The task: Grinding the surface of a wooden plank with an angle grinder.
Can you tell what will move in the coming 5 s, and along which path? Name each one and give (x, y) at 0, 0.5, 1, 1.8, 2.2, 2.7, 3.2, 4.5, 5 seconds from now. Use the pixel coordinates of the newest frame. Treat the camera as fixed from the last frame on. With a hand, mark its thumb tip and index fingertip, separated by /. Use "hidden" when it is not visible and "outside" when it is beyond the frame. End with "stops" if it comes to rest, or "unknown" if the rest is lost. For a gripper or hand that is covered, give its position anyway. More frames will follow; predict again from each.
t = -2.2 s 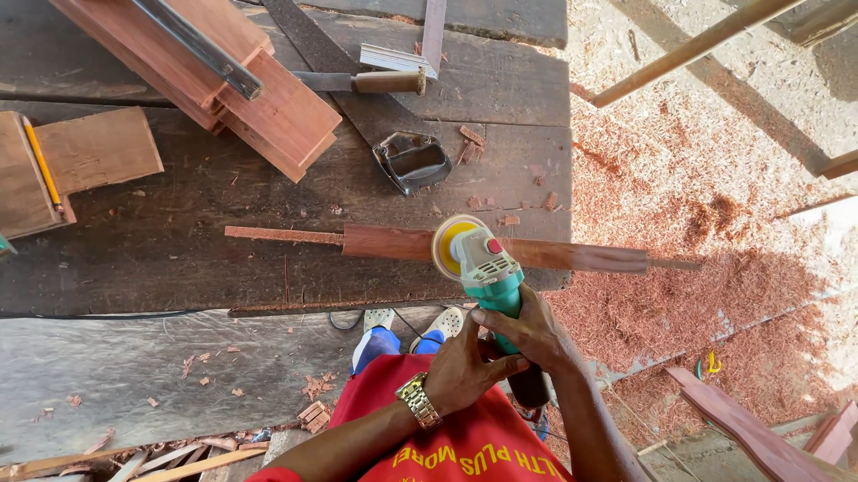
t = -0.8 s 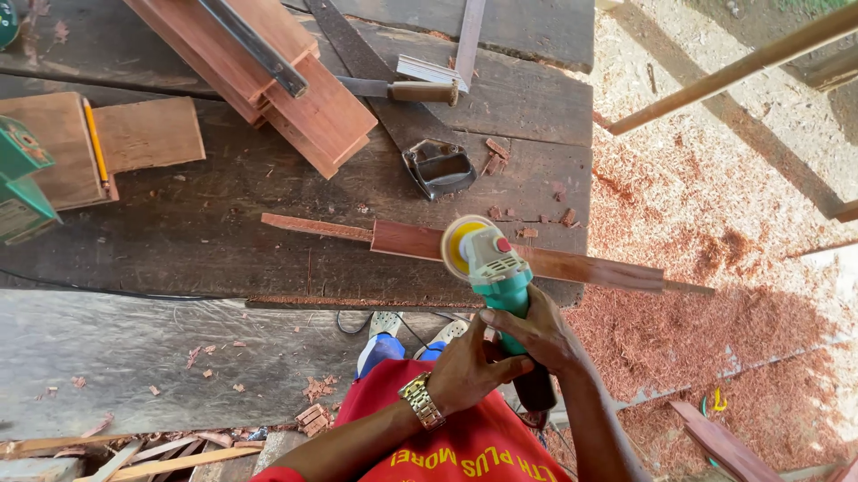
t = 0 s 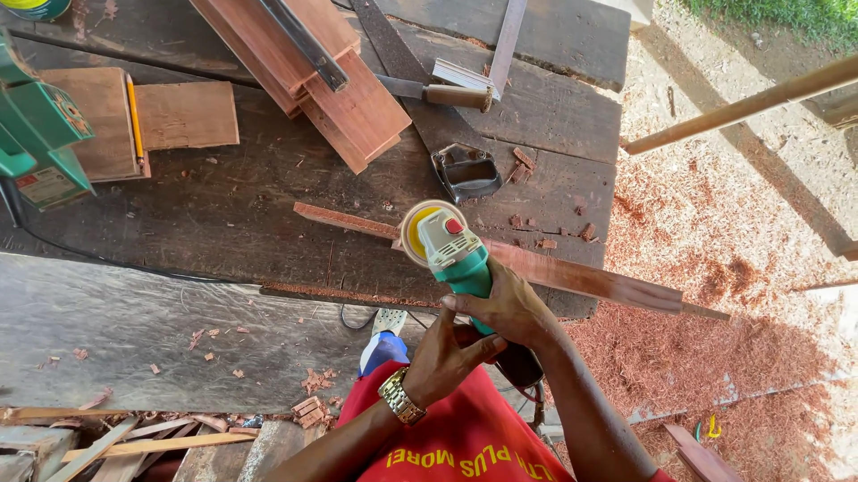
green angle grinder with yellow disc: (465, 272) (492, 285) (516, 298) (518, 302) (499, 294) (478, 285) (465, 278) (493, 300) (520, 312)
left hand: (499, 342)/(479, 311) (519, 357)/(498, 320) (538, 375)/(518, 333) (535, 380)/(515, 336) (519, 370)/(499, 330) (505, 360)/(484, 322) (492, 353)/(471, 315) (518, 376)/(496, 334) (539, 390)/(518, 346)
right hand: (448, 303)/(456, 270) (473, 312)/(487, 281) (497, 325)/(510, 297) (498, 325)/(510, 307) (478, 318)/(492, 294) (460, 312)/(476, 282) (446, 308)/(465, 276) (475, 327)/(489, 296) (500, 335)/(511, 312)

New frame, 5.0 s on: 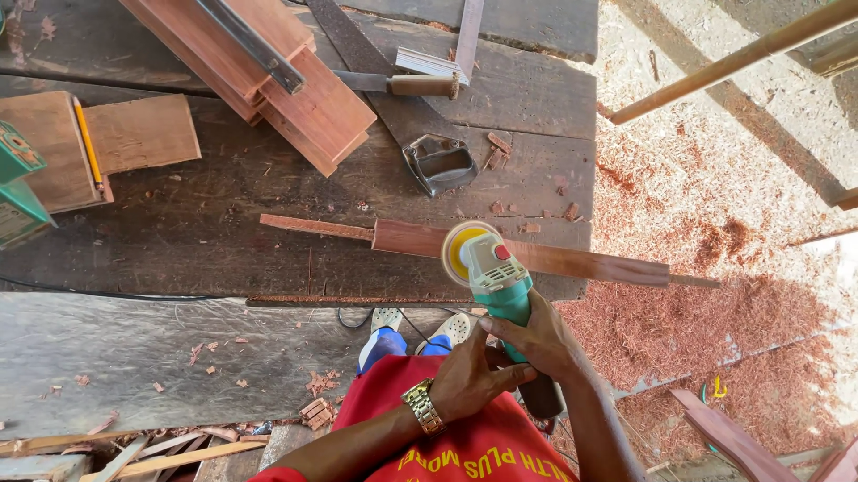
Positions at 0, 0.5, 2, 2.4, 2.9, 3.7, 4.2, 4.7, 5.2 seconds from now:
green angle grinder with yellow disc: (504, 296) (522, 299) (449, 288) (474, 297) (499, 306) (523, 312) (509, 298) (478, 283) (499, 288)
left hand: (529, 374)/(506, 330) (543, 377)/(519, 333) (485, 364)/(459, 323) (505, 375)/(483, 334) (524, 383)/(502, 341) (546, 388)/(520, 345) (534, 376)/(508, 332) (510, 359)/(480, 323) (528, 363)/(499, 321)
right hand: (484, 322)/(497, 296) (504, 324)/(512, 308) (433, 321)/(448, 282) (457, 328)/(468, 294) (480, 333)/(488, 307) (505, 337)/(513, 321) (493, 323)/(502, 301) (464, 315)/(478, 280) (482, 315)/(493, 287)

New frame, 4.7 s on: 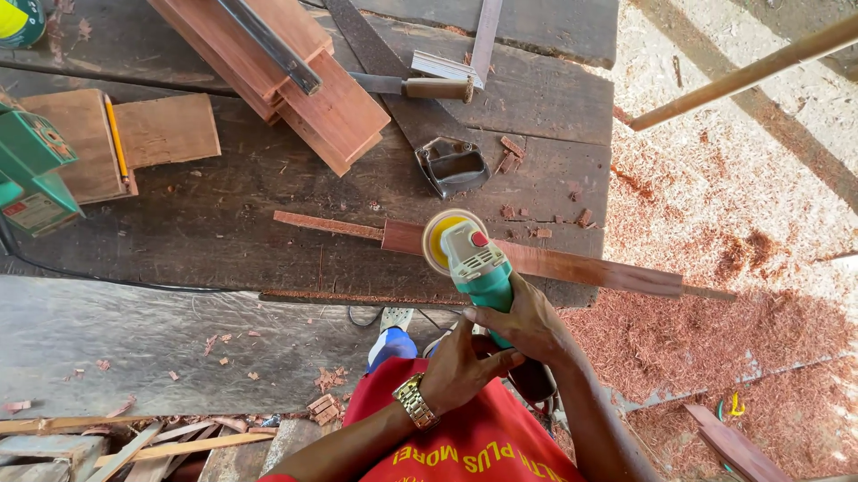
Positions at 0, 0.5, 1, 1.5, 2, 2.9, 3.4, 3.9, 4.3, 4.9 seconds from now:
green angle grinder with yellow disc: (487, 284) (508, 289) (523, 289) (535, 293) (544, 294) (556, 300) (564, 305) (541, 301) (501, 298) (470, 289)
left hand: (518, 360)/(489, 324) (536, 364)/(507, 322) (548, 363)/(518, 318) (556, 366)/(528, 323) (563, 369)/(538, 323) (567, 372)/(552, 327) (574, 377)/(563, 337) (553, 377)/(539, 333) (525, 373)/(505, 331) (499, 364)/(479, 327)
right hand: (472, 315)/(487, 281) (490, 315)/(502, 288) (505, 313)/(514, 297) (516, 313)/(523, 299) (526, 315)/(534, 300) (535, 319)/(546, 303) (545, 323)/(561, 309) (521, 322)/(535, 304) (483, 324)/(495, 295) (455, 322)/(467, 288)

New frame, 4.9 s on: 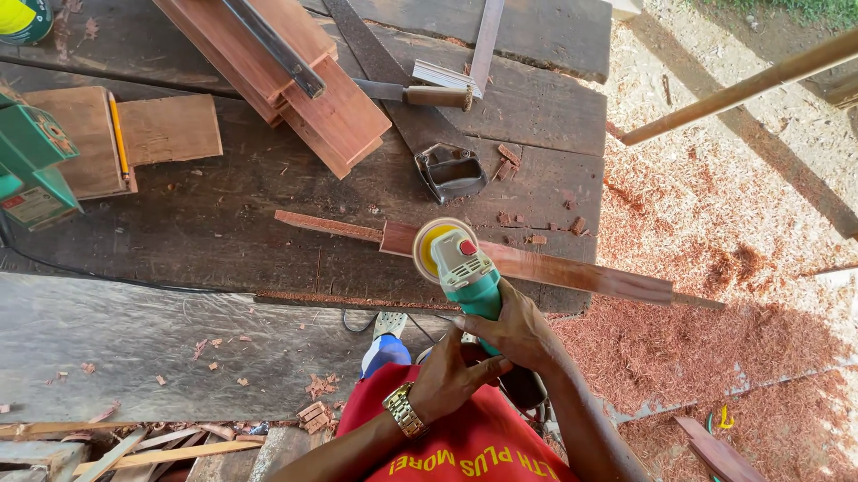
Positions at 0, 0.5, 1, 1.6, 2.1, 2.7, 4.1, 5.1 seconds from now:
green angle grinder with yellow disc: (477, 291) (494, 296) (512, 300) (526, 304) (539, 309) (554, 314) (453, 264) (500, 288)
left hand: (505, 364)/(485, 329) (522, 371)/(501, 331) (537, 376)/(517, 334) (550, 378)/(531, 336) (558, 382)/(538, 344) (567, 387)/(555, 344) (491, 332)/(473, 295) (529, 360)/(508, 322)
right hand: (462, 322)/(474, 289) (479, 325)/(492, 296) (495, 327)/(507, 300) (509, 327)/(518, 308) (522, 332)/(532, 317) (535, 335)/(547, 322) (441, 298)/(450, 266) (484, 316)/(499, 286)

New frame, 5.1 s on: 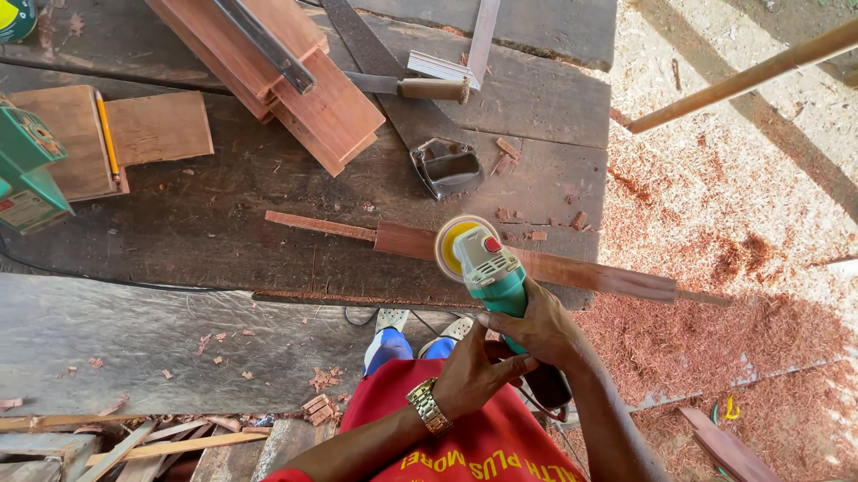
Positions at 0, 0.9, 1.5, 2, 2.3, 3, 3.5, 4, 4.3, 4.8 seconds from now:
green angle grinder with yellow disc: (500, 289) (525, 296) (538, 300) (550, 302) (557, 306) (557, 309) (492, 290) (491, 288) (507, 292) (525, 292)
left hand: (530, 364)/(509, 323) (551, 370)/(527, 328) (563, 372)/(542, 333) (568, 375)/(550, 340) (573, 380)/(560, 342) (570, 383)/(551, 335) (519, 362)/(504, 325) (516, 359)/(502, 321) (531, 362)/(517, 320) (547, 363)/(528, 319)
right hand: (484, 318)/(499, 287) (509, 323)/(518, 295) (521, 324)/(533, 303) (531, 325)/(545, 308) (537, 327)/(556, 309) (538, 328)/(549, 313) (479, 321)/(494, 286) (477, 318)/(492, 282) (491, 319)/(503, 287) (509, 316)/(516, 293)

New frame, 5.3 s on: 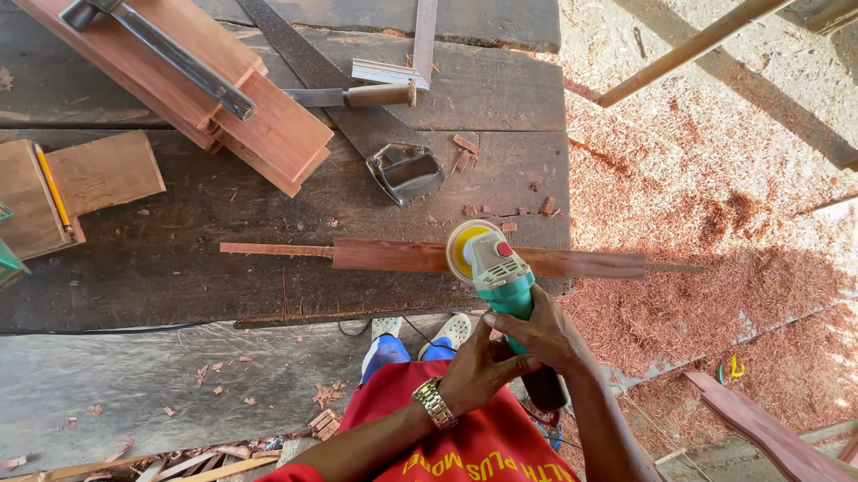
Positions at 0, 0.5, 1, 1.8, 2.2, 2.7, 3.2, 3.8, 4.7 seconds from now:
green angle grinder with yellow disc: (507, 293) (521, 295) (527, 297) (548, 305) (512, 311) (437, 309) (424, 306) (465, 310) (501, 316)
left hand: (532, 362)/(513, 321) (542, 365)/(527, 324) (548, 369)/(533, 330) (559, 377)/(550, 339) (535, 383)/(519, 317) (471, 371)/(452, 316) (461, 369)/(441, 312) (495, 377)/(478, 325) (529, 384)/(508, 329)
right hand: (490, 319)/(502, 295) (503, 320)/(518, 298) (508, 322)/(528, 297) (528, 327)/(548, 305) (494, 337)/(507, 312) (428, 344)/(439, 296) (414, 342)/(427, 294) (451, 343)/(464, 305) (486, 347)/(498, 323)

